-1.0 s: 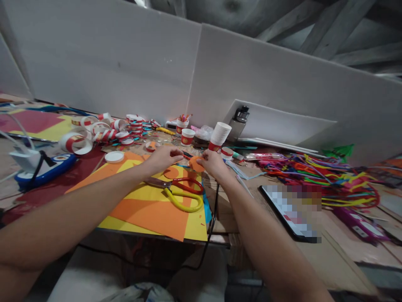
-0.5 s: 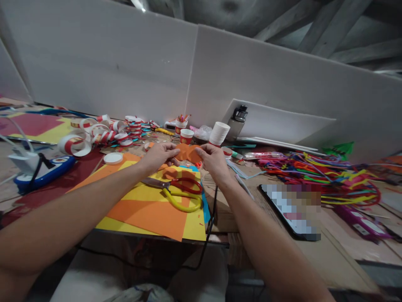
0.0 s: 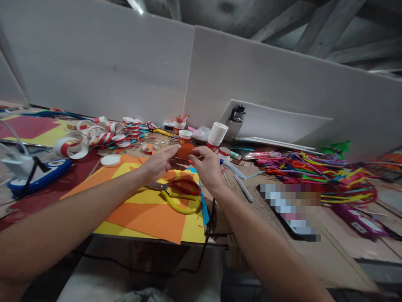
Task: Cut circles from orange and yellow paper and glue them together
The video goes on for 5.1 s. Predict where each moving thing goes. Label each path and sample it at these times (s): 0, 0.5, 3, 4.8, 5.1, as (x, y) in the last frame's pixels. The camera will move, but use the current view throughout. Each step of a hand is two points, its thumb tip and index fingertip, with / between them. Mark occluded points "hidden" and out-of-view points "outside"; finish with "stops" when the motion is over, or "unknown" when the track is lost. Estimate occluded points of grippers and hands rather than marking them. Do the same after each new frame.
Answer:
orange paper circle cutout: (185, 153) (179, 153) (178, 146) stops
blue hot glue gun: hidden hidden (221, 149) (203, 142) (198, 145)
left hand: (181, 146)/(186, 151) (178, 150)/(180, 147) (178, 148)/(180, 145) stops
right hand: (190, 155)/(188, 153) (180, 158)/(179, 152) (213, 156)/(217, 153) (199, 151)/(200, 147) (196, 153)/(196, 147)

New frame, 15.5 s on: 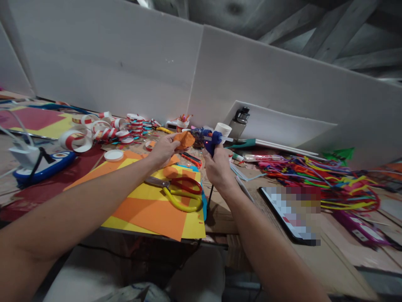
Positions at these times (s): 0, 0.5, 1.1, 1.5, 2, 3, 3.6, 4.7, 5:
orange paper circle cutout: (184, 140) (179, 134) (180, 135) (176, 131) (178, 134) (179, 136) (177, 135) (184, 142) (185, 142)
blue hot glue gun: (212, 140) (212, 139) (213, 139) (207, 141) (205, 141) (203, 142) (219, 142) hidden hidden
left hand: (185, 143)/(189, 137) (181, 139)/(186, 130) (181, 140)/(186, 130) (178, 135)/(181, 127) (181, 137)/(181, 132) (182, 140)/(185, 136) (177, 139)/(179, 133) (183, 147)/(187, 139) (184, 148)/(189, 139)
right hand: (203, 148)/(204, 141) (203, 148)/(204, 140) (204, 148)/(205, 140) (201, 151)/(201, 142) (199, 151)/(200, 142) (197, 152)/(199, 143) (210, 148)/(209, 148) unknown

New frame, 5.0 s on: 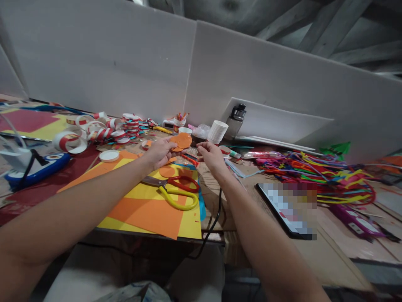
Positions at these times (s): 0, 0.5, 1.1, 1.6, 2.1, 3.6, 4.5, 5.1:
orange paper circle cutout: (182, 141) (187, 142) (185, 146) (186, 144) (185, 142) (191, 150) stops
left hand: (180, 146)/(185, 138) (182, 149)/(186, 142) (183, 148)/(186, 144) (181, 146)/(189, 139) (190, 144)/(189, 142) (198, 152)/(193, 153) (199, 157)/(192, 161) (196, 154)/(189, 161)
right hand: (199, 146)/(196, 147) (195, 146)/(195, 148) (197, 147)/(194, 150) (190, 148)/(192, 152) (190, 150)/(189, 152) (193, 142)/(194, 148) (191, 142)/(193, 152) (193, 142)/(194, 153)

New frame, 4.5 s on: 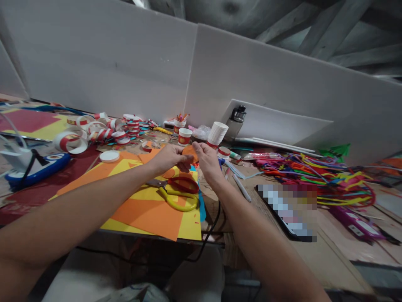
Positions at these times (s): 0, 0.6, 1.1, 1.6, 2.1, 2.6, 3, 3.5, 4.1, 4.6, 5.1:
orange paper circle cutout: (190, 154) (190, 153) (191, 150) (184, 148) (187, 151) (189, 153) (190, 153) (189, 152) (192, 153) (189, 151) (190, 146)
left hand: (199, 157)/(191, 162) (196, 155)/(189, 162) (191, 148)/(186, 158) (186, 143)/(185, 147) (192, 150)/(188, 153) (196, 158)/(190, 160) (196, 157)/(191, 162) (198, 158)/(191, 163) (195, 154)/(187, 163) (191, 153)/(183, 158) (185, 139)/(185, 151)
right hand: (191, 143)/(193, 153) (193, 142)/(194, 154) (194, 146)/(191, 149) (193, 147)/(193, 143) (190, 148)/(192, 154) (192, 147)/(192, 152) (192, 147)/(192, 152) (190, 150)/(190, 155) (194, 146)/(194, 152) (187, 150)/(193, 140) (183, 152)/(187, 138)

